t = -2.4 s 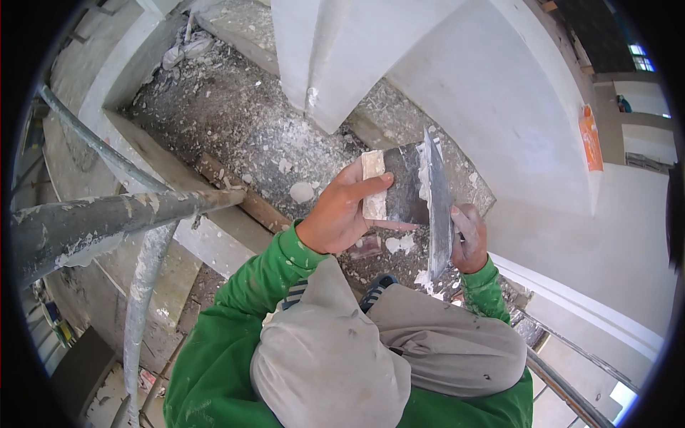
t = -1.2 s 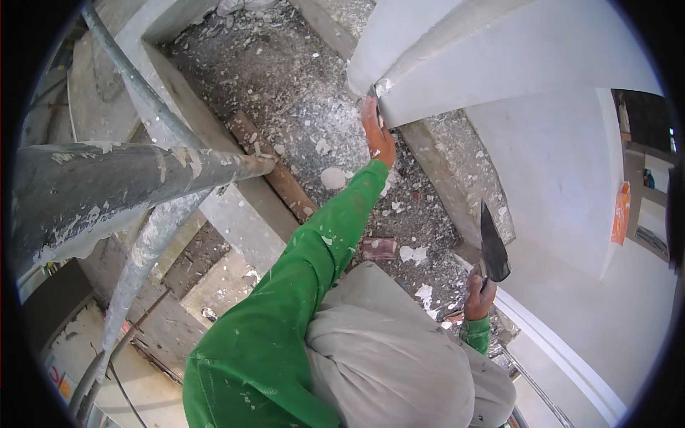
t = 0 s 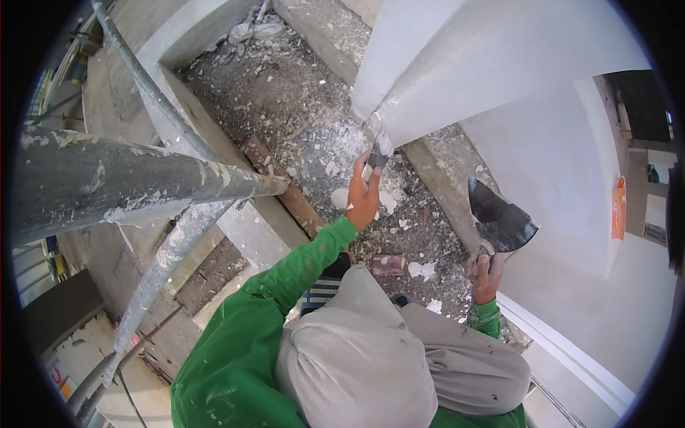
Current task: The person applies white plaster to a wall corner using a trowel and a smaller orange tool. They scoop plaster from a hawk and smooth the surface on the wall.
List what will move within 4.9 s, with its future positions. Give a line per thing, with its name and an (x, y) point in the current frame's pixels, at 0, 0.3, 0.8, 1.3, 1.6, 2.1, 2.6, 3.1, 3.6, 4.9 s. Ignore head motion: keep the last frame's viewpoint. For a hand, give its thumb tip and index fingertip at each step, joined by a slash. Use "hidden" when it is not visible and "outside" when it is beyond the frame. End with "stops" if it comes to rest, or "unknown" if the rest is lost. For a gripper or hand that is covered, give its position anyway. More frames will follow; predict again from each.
small rectangular metal scraper: (378, 152) (433, 161) (430, 227) (481, 219) (507, 279) (501, 313) (486, 283) (472, 266) (478, 278) (477, 278)
wide putty knife with handle: (500, 223) (475, 216) (472, 260) (531, 247) (535, 294) (535, 326) (526, 286) (513, 256) (518, 268) (517, 267)
curved orange plastic tool: (619, 209) (619, 209) (619, 209) (619, 209) (619, 209) (611, 209) (457, 213) (344, 140) (358, 133) (360, 137)
left hand: (379, 172)/(371, 152) (399, 171)/(402, 143) (415, 210)/(423, 201) (464, 209)/(470, 200) (508, 257)/(510, 246) (607, 203)/(617, 192) (464, 226)/(459, 212) (355, 138)/(342, 142) (362, 133)/(354, 138) (356, 135)/(362, 136)
right hand: (486, 254)/(481, 243) (482, 258)/(467, 257) (470, 282)/(480, 261) (493, 271)/(494, 262) (496, 293)/(501, 286) (492, 324)/(502, 318) (479, 296)/(486, 291) (467, 280)/(480, 272) (473, 291)/(483, 285) (472, 292)/(482, 284)

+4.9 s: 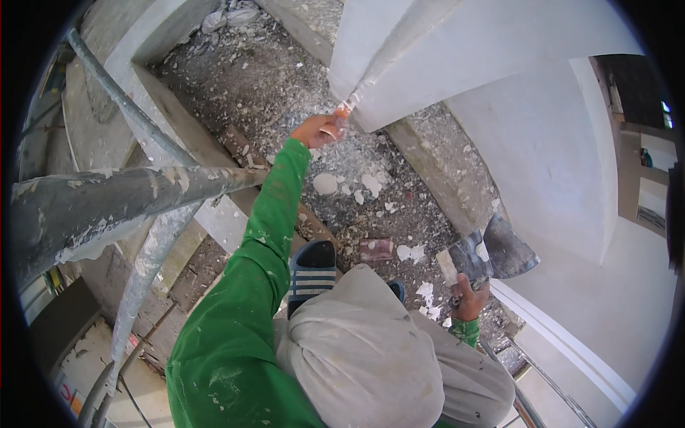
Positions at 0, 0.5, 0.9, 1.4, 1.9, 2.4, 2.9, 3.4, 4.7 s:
curved orange plastic tool: (337, 119) (337, 120) (333, 115) (336, 114) (344, 101) (352, 87) (327, 123) (328, 126) (332, 168)
left hand: (333, 116)/(340, 117) (333, 108)/(342, 113) (333, 105)/(342, 110) (330, 105)/(340, 110) (339, 93)/(353, 98) (346, 76)/(364, 84) (324, 109)/(331, 106) (336, 134)/(320, 115) (338, 193)/(342, 177)
right hand: (461, 275)/(472, 266) (461, 275)/(472, 266) (462, 273)/(472, 267) (462, 274)/(473, 265) (458, 275)/(469, 264) (457, 273)/(468, 262) (458, 273)/(469, 262) (458, 272)/(468, 263) (455, 269)/(466, 253)

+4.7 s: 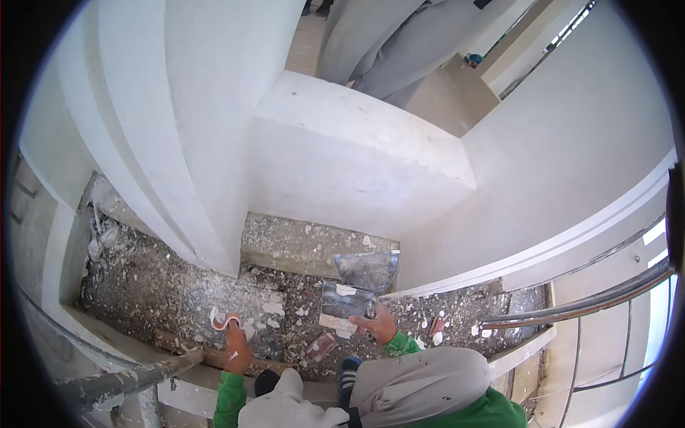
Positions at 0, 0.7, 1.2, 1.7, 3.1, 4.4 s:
curved orange plastic tool: (225, 321) (212, 295) (215, 297) (211, 285) (187, 285) (205, 282)
left hand: (242, 334)/(236, 322) (218, 308)/(210, 302) (215, 299)/(217, 295) (209, 291)/(211, 290) (187, 289)/(190, 276) (202, 283)/(204, 283)
right hand: (350, 321)/(353, 303) (360, 318)/(363, 304) (361, 316)/(366, 305) (364, 317)/(369, 301) (358, 317)/(363, 302) (361, 318)/(364, 306)

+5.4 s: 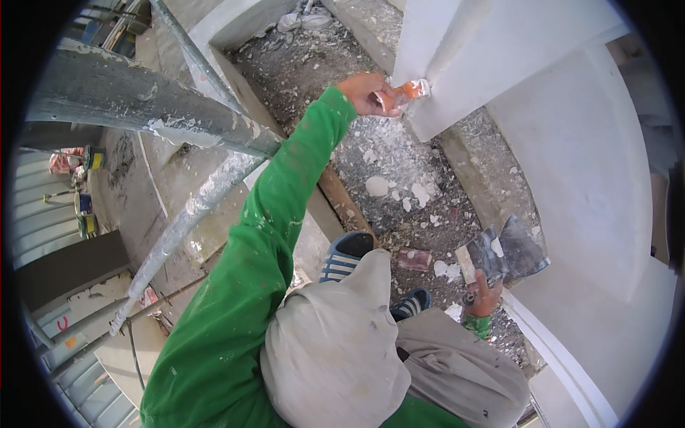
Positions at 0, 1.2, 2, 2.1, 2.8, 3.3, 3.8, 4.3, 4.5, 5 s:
small rectangular metal scraper: (482, 259) (463, 338) (496, 348) (489, 344) (472, 337) (485, 323) (461, 324) (501, 341) (503, 324) (500, 312)
wide putty knife with handle: (520, 251) (468, 256) (531, 272) (524, 268) (506, 258) (529, 253) (499, 249) (541, 271) (548, 269) (541, 266)
curved orange plastic tool: (401, 95) (470, 178) (458, 182) (454, 177) (485, 183) (497, 233) (493, 191) (456, 216) (386, 162) (390, 126)
left hand: (391, 99)/(397, 97) (456, 166)/(463, 129) (452, 180)/(460, 149) (454, 179)/(455, 141) (479, 186)/(486, 155) (476, 210)/(501, 193) (489, 209)/(503, 179) (451, 215)/(461, 195) (388, 167)/(389, 158) (388, 127)/(394, 123)
right hand: (478, 274)/(487, 269) (468, 336)/(460, 310) (494, 345)/(487, 306) (491, 346)/(486, 308) (478, 342)/(478, 308) (494, 325)/(494, 290) (474, 331)/(466, 291) (502, 342)/(503, 306) (506, 328)/(511, 299) (500, 318)/(510, 292)

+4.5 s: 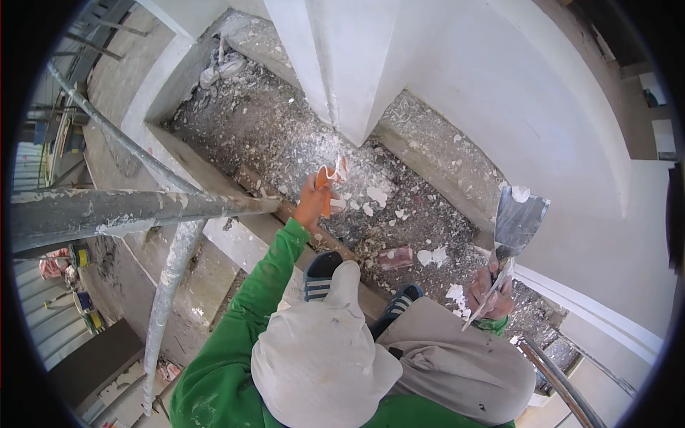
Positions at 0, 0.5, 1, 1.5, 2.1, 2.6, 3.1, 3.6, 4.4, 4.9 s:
small rectangular metal scraper: (489, 294) (487, 282) (473, 273) (471, 279) (471, 281) (460, 272) (458, 267) (461, 263) (465, 266) (458, 258)
wide putty knife with handle: (518, 223) (512, 221) (500, 214) (500, 219) (500, 225) (484, 214) (482, 209) (487, 206) (485, 211) (474, 204)
curved orange plastic tool: (329, 180) (324, 143) (328, 139) (329, 137) (326, 137) (326, 134) (321, 121) (303, 130) (329, 136) (322, 106)
left hand: (331, 183)/(330, 174) (322, 145)/(327, 139) (326, 134)/(328, 137) (325, 140)/(327, 140) (320, 145)/(325, 141) (323, 144)/(327, 141) (314, 133)/(319, 130) (295, 143)/(299, 129) (330, 136)/(327, 136) (304, 117)/(302, 110)
right hand: (493, 297)/(490, 266) (487, 288)/(491, 258) (477, 282)/(479, 249) (474, 284)/(476, 252) (474, 292)/(477, 261) (465, 282)/(467, 253) (463, 277)/(464, 246) (468, 273)/(471, 242) (469, 273)/(473, 245) (461, 270)/(461, 242)

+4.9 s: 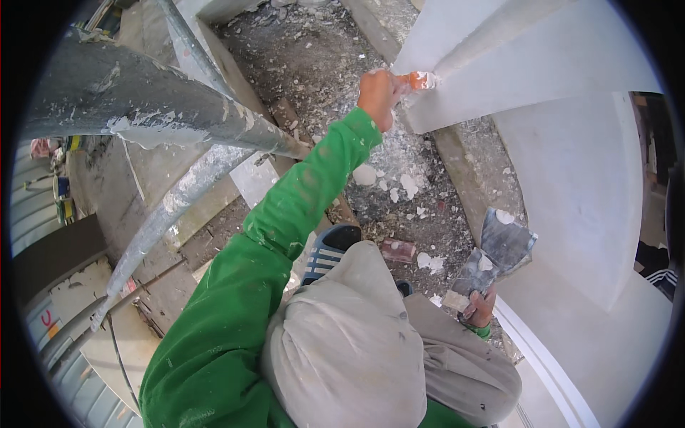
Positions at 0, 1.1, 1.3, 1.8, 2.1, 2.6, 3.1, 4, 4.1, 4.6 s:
small rectangular metal scraper: (472, 280) (478, 287) (474, 283) (473, 281) (473, 277) (476, 284) (473, 282) (467, 291) (466, 307) (479, 320)
curved orange plastic tool: (415, 81) (395, 108) (400, 103) (413, 86) (384, 95) (392, 108) (404, 97) (406, 142) (422, 140) (461, 236)
left hand: (396, 82)/(389, 72) (395, 110)/(394, 109) (400, 109)/(399, 111) (406, 98)/(409, 95) (374, 103)/(376, 93) (390, 112)/(393, 110) (401, 107)/(401, 109) (384, 160)/(398, 123) (402, 165)/(411, 119) (429, 226)/(461, 215)
right hand: (473, 293)/(478, 266) (477, 299)/(481, 277) (476, 294)/(481, 273) (474, 294)/(480, 268) (475, 293)/(479, 269) (478, 297)/(483, 275) (475, 294)/(483, 270) (474, 301)/(476, 268) (471, 306)/(466, 270) (483, 317)/(488, 286)

